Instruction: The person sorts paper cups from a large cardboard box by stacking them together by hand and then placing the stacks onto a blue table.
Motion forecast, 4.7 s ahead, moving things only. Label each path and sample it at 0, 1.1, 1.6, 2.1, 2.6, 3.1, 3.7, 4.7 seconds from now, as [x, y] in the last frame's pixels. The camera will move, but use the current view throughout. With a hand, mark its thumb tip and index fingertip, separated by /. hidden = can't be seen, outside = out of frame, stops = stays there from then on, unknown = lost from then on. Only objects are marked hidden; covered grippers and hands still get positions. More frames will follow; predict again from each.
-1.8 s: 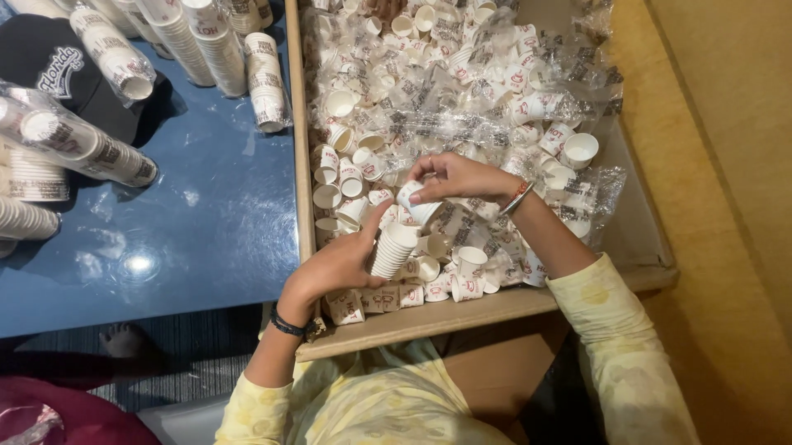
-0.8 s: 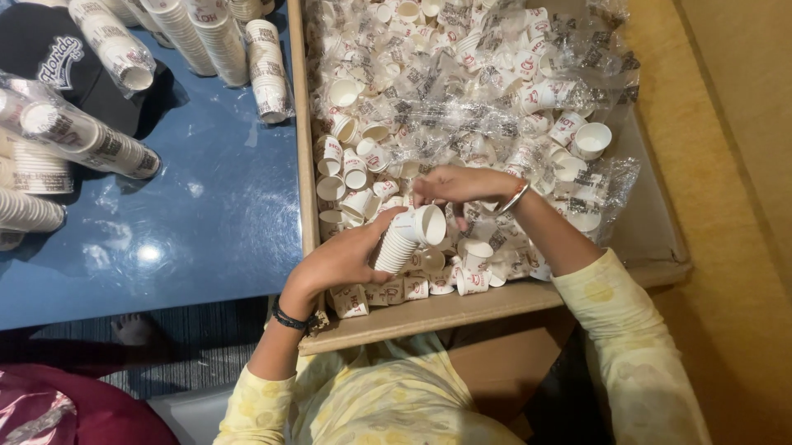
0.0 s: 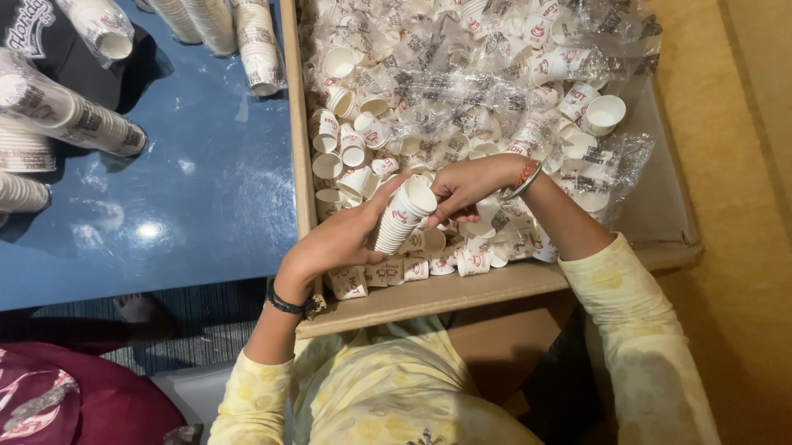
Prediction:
tall stack of white paper cups: [403, 215] [394, 240] [396, 242] [401, 238] [400, 238] [401, 234] [403, 229] [442, 238]
white paper cup with red print: hidden [421, 203] [415, 230] [414, 230] hidden hidden hidden hidden
left hand: [385, 260]/[407, 171] [375, 269]/[399, 199] [376, 269]/[394, 218] [376, 270]/[397, 227] [374, 274]/[395, 229] [373, 271]/[394, 228] [378, 264]/[397, 216] [397, 235]/[426, 194]
right hand: [434, 226]/[454, 228] [429, 190]/[410, 181] [417, 218]/[419, 211] [434, 209]/[427, 205] [429, 199]/[429, 192] [407, 194]/[401, 189] [428, 189]/[429, 189] [473, 243]/[480, 185]

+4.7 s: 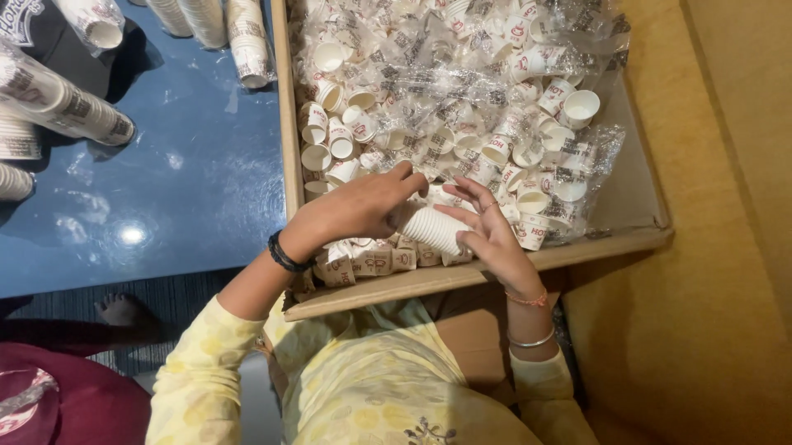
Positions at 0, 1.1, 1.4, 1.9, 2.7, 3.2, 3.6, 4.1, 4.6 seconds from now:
tall stack of white paper cups: [433, 227] [450, 235] [504, 220] [538, 216] [605, 205] [597, 206] [586, 202] [590, 202] [583, 196]
clear printed plastic sleeve: hidden hidden hidden [457, 80] [488, 94] [484, 113] [499, 127] [502, 124] [456, 94]
left hand: [390, 226]/[417, 185] [447, 188]/[444, 162] [480, 103]/[476, 138] [460, 168]/[472, 154] [461, 100]/[465, 89] [487, 115]/[487, 107] [519, 170]/[502, 147] [489, 158]/[510, 119] [458, 152]/[473, 136]
right hand: [463, 230]/[468, 176] [458, 251]/[466, 190] [532, 226]/[507, 183] [566, 233]/[562, 187] [624, 233]/[603, 181] [618, 227]/[593, 176] [610, 221]/[581, 173] [614, 222]/[588, 173] [606, 215]/[583, 177]

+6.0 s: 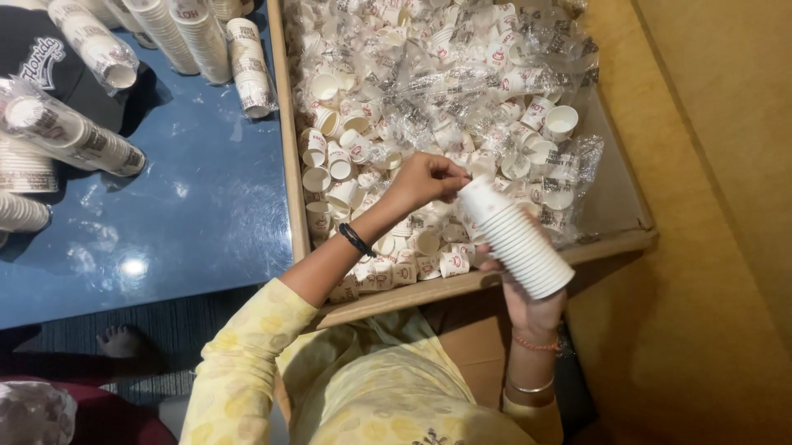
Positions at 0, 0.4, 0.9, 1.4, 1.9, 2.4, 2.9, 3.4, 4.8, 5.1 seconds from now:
tall stack of white paper cups: [515, 240] [510, 246] [502, 243] [511, 234] [504, 233] [462, 222] [459, 220] [462, 224] [496, 234] [518, 228]
clear printed plastic sleeve: [468, 136] [500, 155] [508, 140] [511, 156] [483, 182] [442, 204] [452, 211] [458, 220] [512, 238] [534, 239]
left hand: [465, 180]/[466, 178] [476, 191]/[480, 186] [486, 207]/[485, 205] [488, 206]/[484, 197] [503, 258]/[497, 245] [499, 261]/[495, 249] [516, 292]/[507, 290] [512, 299]/[509, 296] [502, 264]/[508, 227] [513, 272]/[521, 199]
right hand: [559, 253]/[531, 211] [522, 268]/[532, 231] [502, 266]/[521, 223] [508, 255]/[528, 221] [517, 260]/[534, 239] [496, 262]/[506, 223] [485, 262]/[489, 230] [486, 257]/[486, 230] [547, 241]/[538, 234] [575, 254]/[564, 244]

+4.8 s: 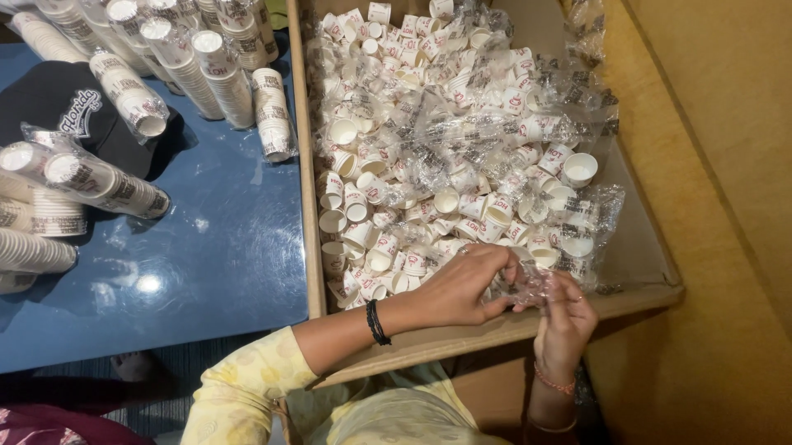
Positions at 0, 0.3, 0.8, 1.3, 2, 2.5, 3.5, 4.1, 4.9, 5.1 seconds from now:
tall stack of white paper cups: [501, 274] [522, 271] [513, 280] [510, 271] [510, 278] [497, 281] [496, 256] [23, 297] [41, 227] [30, 223]
clear printed plastic sleeve: [517, 279] [539, 284] [516, 281] [514, 273] [514, 283] [498, 288] [496, 256] [23, 297] [41, 227] [30, 223]
left hand: [506, 307]/[513, 270] [517, 317]/[525, 247] [503, 307]/[527, 252] [499, 284]/[524, 245] [491, 292]/[526, 271] [489, 280]/[511, 251] [467, 274]/[474, 225] [72, 323]/outside [82, 240]/[46, 241] [78, 241]/[18, 246]
right hand: [552, 283]/[543, 275] [580, 298]/[569, 288] [548, 305]/[556, 275] [505, 286]/[510, 278] [522, 294]/[532, 293] [485, 289]/[499, 277] [541, 268]/[537, 261] [521, 285]/[511, 286] stops

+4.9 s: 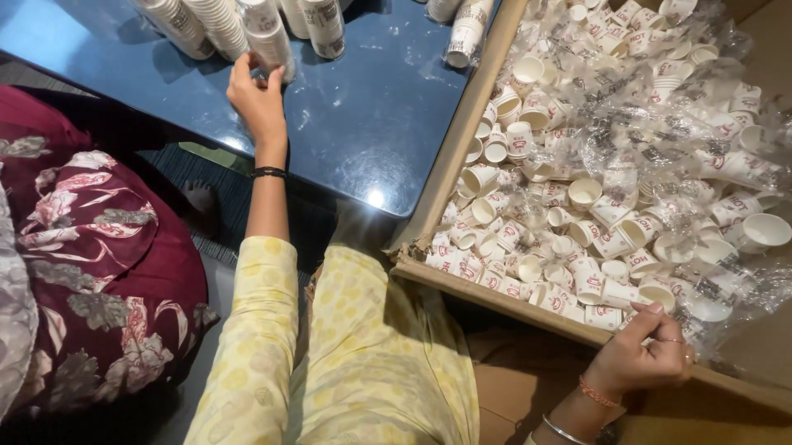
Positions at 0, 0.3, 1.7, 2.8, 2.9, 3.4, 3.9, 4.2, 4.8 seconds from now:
tall stack of white paper cups: [267, 40] [264, 31] [333, 53] stops
clear printed plastic sleeve: [267, 40] [264, 31] [333, 53] stops
few nested paper cups marked HOT: hidden hidden hidden [605, 247] [605, 247] [588, 214] [642, 196] [619, 205] [605, 185]
short stack of white paper cups: hidden hidden hidden hidden hidden hidden [566, 201] [570, 206] [590, 188]
left hand: [284, 69]/[261, 56] [283, 67]/[246, 47] [559, 159]/[510, 134] [513, 149]/[511, 127] [523, 120]/[535, 94] [563, 176]/[581, 157] [551, 228]/[582, 190] [561, 230]/[592, 187] [574, 208]/[631, 143]
right hand: [652, 317]/[640, 309] [659, 320]/[644, 312] [634, 172]/[647, 154] [641, 244]/[609, 209] [644, 254]/[601, 210] [586, 216]/[585, 208] [645, 188]/[643, 178] [610, 191]/[610, 183] [611, 172]/[612, 166]

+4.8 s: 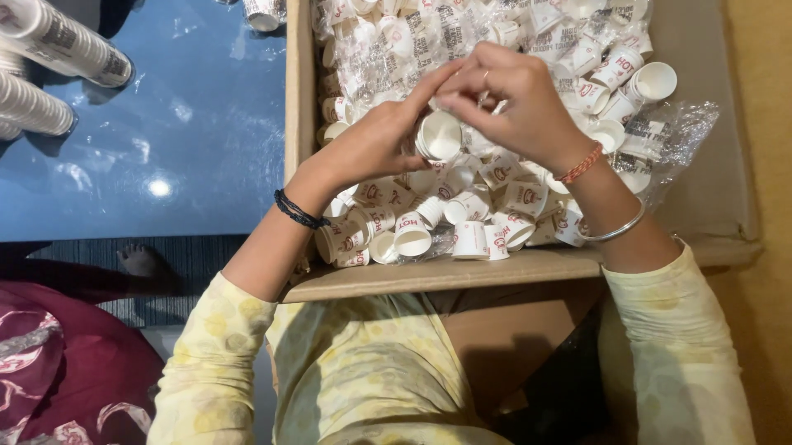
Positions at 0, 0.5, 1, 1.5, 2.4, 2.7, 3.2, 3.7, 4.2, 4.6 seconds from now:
short stack of white paper cups: [436, 137] [423, 120] [425, 133] [418, 142] [427, 155] [426, 155] [427, 153] [433, 167] stops
small bunch of nested paper cups: hidden hidden hidden [483, 165] [482, 141] [477, 140] [486, 134] [486, 150] [480, 146] [471, 146]
left hand: [431, 164]/[454, 72] [413, 144]/[436, 101] [433, 165]/[436, 106] [415, 171]/[424, 120] [427, 191]/[452, 116] [429, 190]/[453, 122] [425, 192]/[450, 130] [422, 211]/[457, 142] [424, 209]/[452, 147] [423, 210]/[443, 155]
right hand: [446, 114]/[446, 105] [422, 232]/[444, 200] [431, 215]/[430, 196] [486, 142]/[481, 141] [502, 119]/[479, 117] [496, 113]/[476, 111] [506, 108]/[485, 105] [505, 127]/[487, 121] [505, 121]/[480, 117] [492, 125]/[464, 122]

